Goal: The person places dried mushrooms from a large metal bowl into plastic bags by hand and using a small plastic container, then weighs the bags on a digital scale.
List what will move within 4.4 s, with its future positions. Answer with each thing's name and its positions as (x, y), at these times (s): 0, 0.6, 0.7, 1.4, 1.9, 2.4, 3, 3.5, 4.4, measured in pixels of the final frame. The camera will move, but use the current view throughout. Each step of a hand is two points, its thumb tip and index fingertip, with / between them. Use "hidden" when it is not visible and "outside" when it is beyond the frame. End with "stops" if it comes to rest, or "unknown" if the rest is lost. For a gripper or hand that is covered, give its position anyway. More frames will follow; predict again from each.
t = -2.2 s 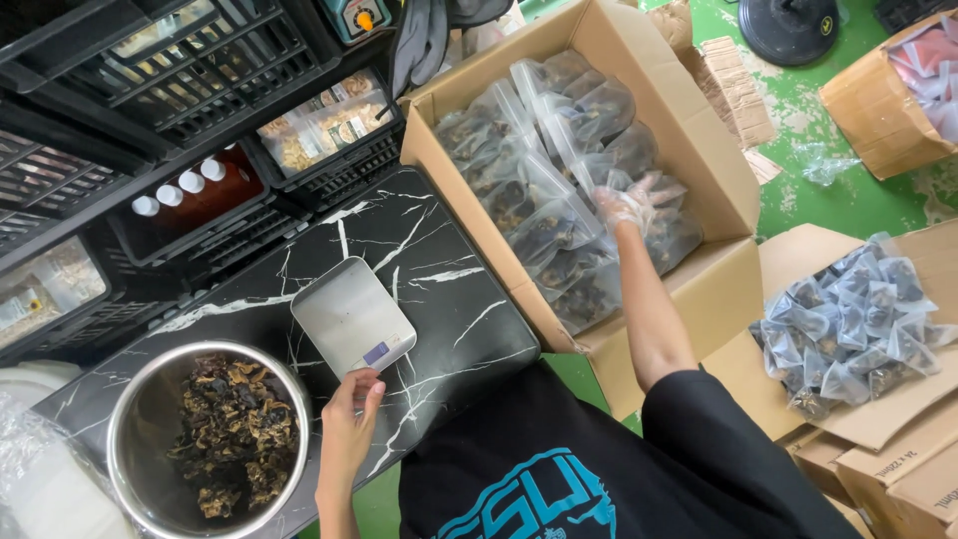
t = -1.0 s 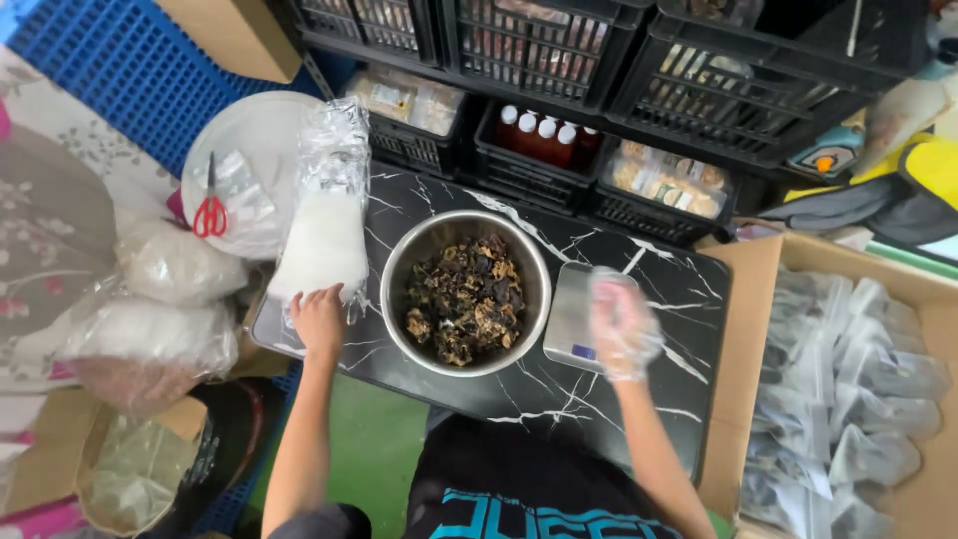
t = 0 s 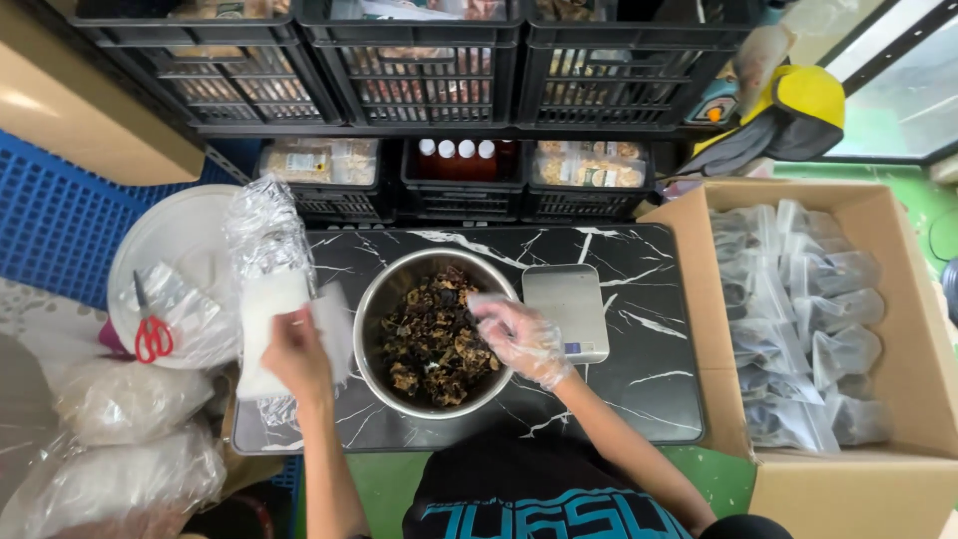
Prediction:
translucent plastic zip bag: (329, 329) (489, 293) (472, 280) (442, 289) (398, 314) (411, 305) (435, 313) (488, 281) outside
left hand: (310, 310)/(311, 322) (498, 312)/(500, 308) (501, 312)/(496, 313) (469, 331)/(463, 342) (444, 338)/(435, 349) (427, 350)/(416, 361) (445, 347)/(429, 363) (489, 349)/(486, 349) (747, 439)/(775, 418)
right hand: (477, 324)/(468, 308) (482, 279)/(493, 240) (459, 317)/(468, 271) (475, 332)/(486, 339) (457, 331)/(462, 340) (467, 344)/(464, 354) (466, 344)/(453, 346) (499, 349)/(497, 340) outside

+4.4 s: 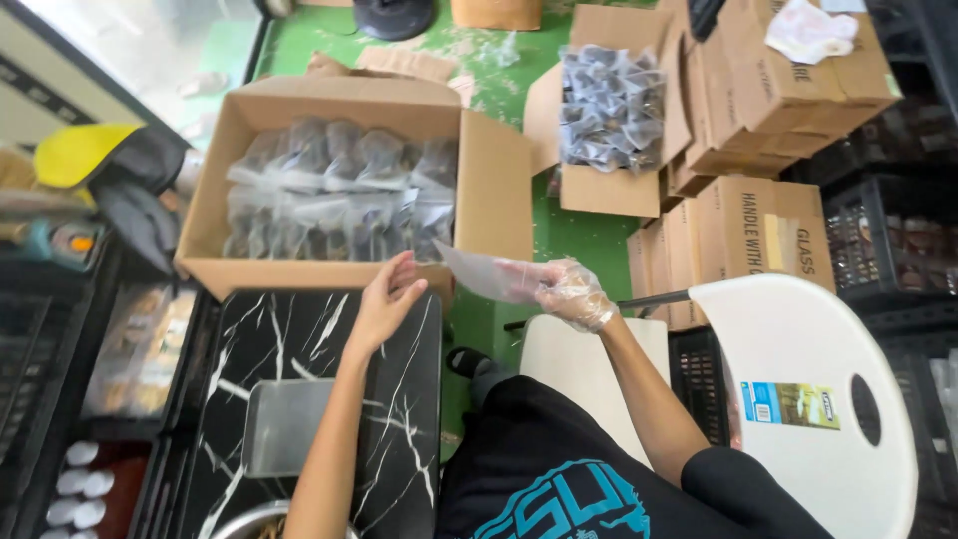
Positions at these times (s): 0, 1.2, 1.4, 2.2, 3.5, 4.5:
translucent plastic zip bag: (491, 275) (537, 221) (541, 222) (534, 226) (458, 248) (288, 379)
left hand: (424, 282)/(410, 252) (502, 207)/(499, 209) (505, 209)/(501, 211) (481, 213)/(484, 203) (402, 245)/(406, 250) (223, 437)/(229, 438)
right hand: (533, 291)/(502, 262) (558, 238)/(562, 212) (560, 239)/(563, 213) (560, 242)/(562, 216) (489, 258)/(485, 232) (326, 377)/(306, 341)

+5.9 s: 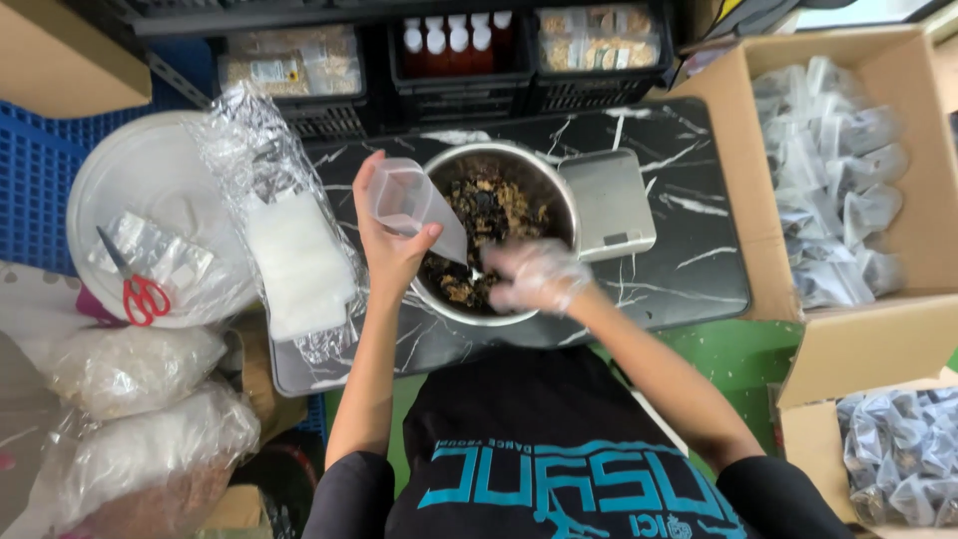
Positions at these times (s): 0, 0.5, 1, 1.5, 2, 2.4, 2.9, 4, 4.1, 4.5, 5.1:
translucent plastic zip bag: (418, 210) (481, 200) (476, 198) (486, 201) (478, 262) (489, 296) (457, 205) (422, 194) (432, 207) (425, 184) (470, 201)
handful of dried mushrooms: hidden (535, 172) (514, 174) (535, 159) (554, 135) (547, 165) (537, 199) (409, 182) (413, 186) (428, 203) hidden
small clump of dried mushrooms: hidden hidden hidden hidden hidden hidden hidden hidden hidden (504, 279) (502, 171)
left hand: (445, 224)/(376, 155) (517, 234)/(466, 144) (527, 233)/(471, 144) (530, 239)/(481, 147) (447, 187)/(509, 222) (475, 234)/(513, 236) (526, 247)/(496, 138) (467, 239)/(389, 127) (474, 255)/(405, 165) (464, 233)/(402, 124) (497, 238)/(469, 140)
right hand: (488, 288)/(489, 258) (541, 160)/(544, 142) (521, 136)/(506, 141) (542, 155)/(536, 131) (568, 142)/(567, 112) (553, 158)/(552, 139) (514, 153)/(516, 146) (476, 304)/(475, 277) (480, 301)/(490, 283) (495, 294)/(506, 292) (499, 147)/(501, 135)

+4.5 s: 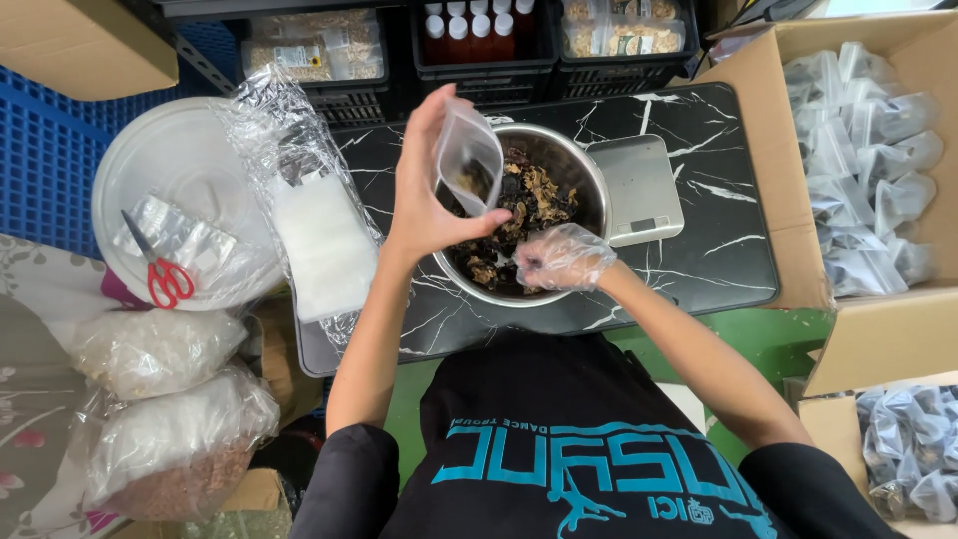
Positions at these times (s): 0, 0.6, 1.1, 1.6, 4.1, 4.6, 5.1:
translucent plastic zip bag: (469, 160) (505, 181) (451, 173) (456, 229) (666, 159) stops
small clump of dried mushrooms: (530, 265) (546, 147) hidden hidden hidden hidden hidden
left hand: (505, 211)/(448, 98) (534, 219)/(507, 119) (479, 197)/(439, 100) (407, 167)/(485, 146) (447, 121)/(468, 96) (421, 123)/(442, 105) (498, 156)/(503, 136)
right hand: (521, 280)/(532, 278) (546, 122)/(546, 111) (514, 162)/(506, 156) (518, 185)/(508, 166) (607, 193)/(612, 214) (537, 229)/(537, 240) (732, 116)/(732, 114)

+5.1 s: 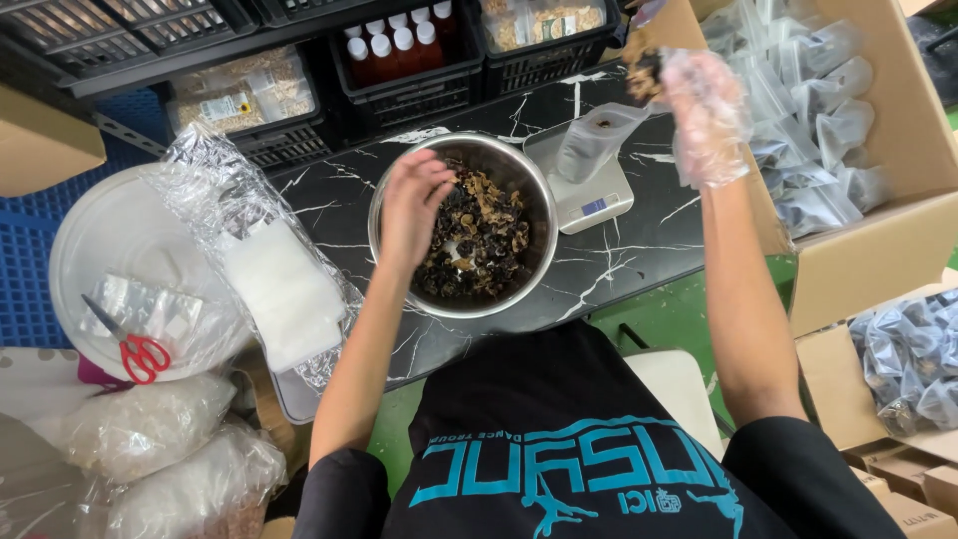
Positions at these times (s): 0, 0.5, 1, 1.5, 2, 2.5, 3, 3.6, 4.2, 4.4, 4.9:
translucent plastic zip bag: (597, 142) (612, 158) (472, 153) (444, 239) (447, 240) (441, 224) (438, 242) (389, 175) (413, 156) (417, 154) (429, 163)
tan and black dried mushroom clump: (645, 78) (649, 108) (572, 140) hidden hidden hidden hidden hidden hidden hidden hidden
left hand: (432, 173)/(433, 151) (633, 199)/(605, 112) (379, 167)/(434, 42) (386, 126)/(523, 152) (448, 137)/(535, 179) (471, 189)/(481, 151) (463, 176)/(505, 187) (291, 203)/(355, 167) (427, 157)/(391, 128) (426, 162)/(396, 135) (443, 170)/(407, 136)
right hand: (646, 91)/(648, 87) (654, 128)/(644, 101) (603, 146)/(590, 150) (491, 153)/(488, 140) (474, 198)/(441, 184) (476, 180)/(480, 176) (534, 173)/(472, 177) (450, 206)/(440, 168) (480, 133)/(495, 110) (494, 119)/(493, 97) (506, 147)/(502, 128)

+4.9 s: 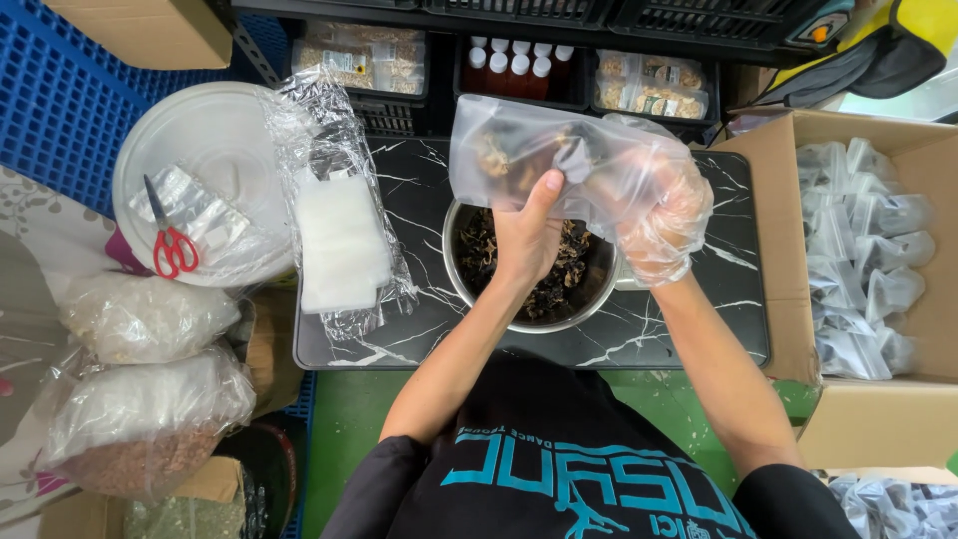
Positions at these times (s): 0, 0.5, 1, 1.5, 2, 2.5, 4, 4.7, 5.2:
translucent plastic zip bag: (554, 165) (568, 176) (582, 182) (582, 187) (577, 181) (582, 183) (602, 195) (598, 195) (594, 197)
left hand: (562, 175)/(544, 134) (572, 194)/(550, 147) (591, 207)/(571, 160) (593, 221)/(581, 191) (594, 202)/(577, 181) (604, 199)/(589, 177) (618, 217)/(602, 173) (597, 203)/(585, 172) (601, 200)/(594, 168)
right hand: (611, 180)/(614, 162) (624, 201)/(624, 184) (619, 198)/(623, 177) (640, 215)/(635, 189) (620, 226)/(625, 192) (606, 225)/(596, 201) (677, 233)/(676, 221) (631, 223)/(633, 195) (651, 225)/(644, 210)

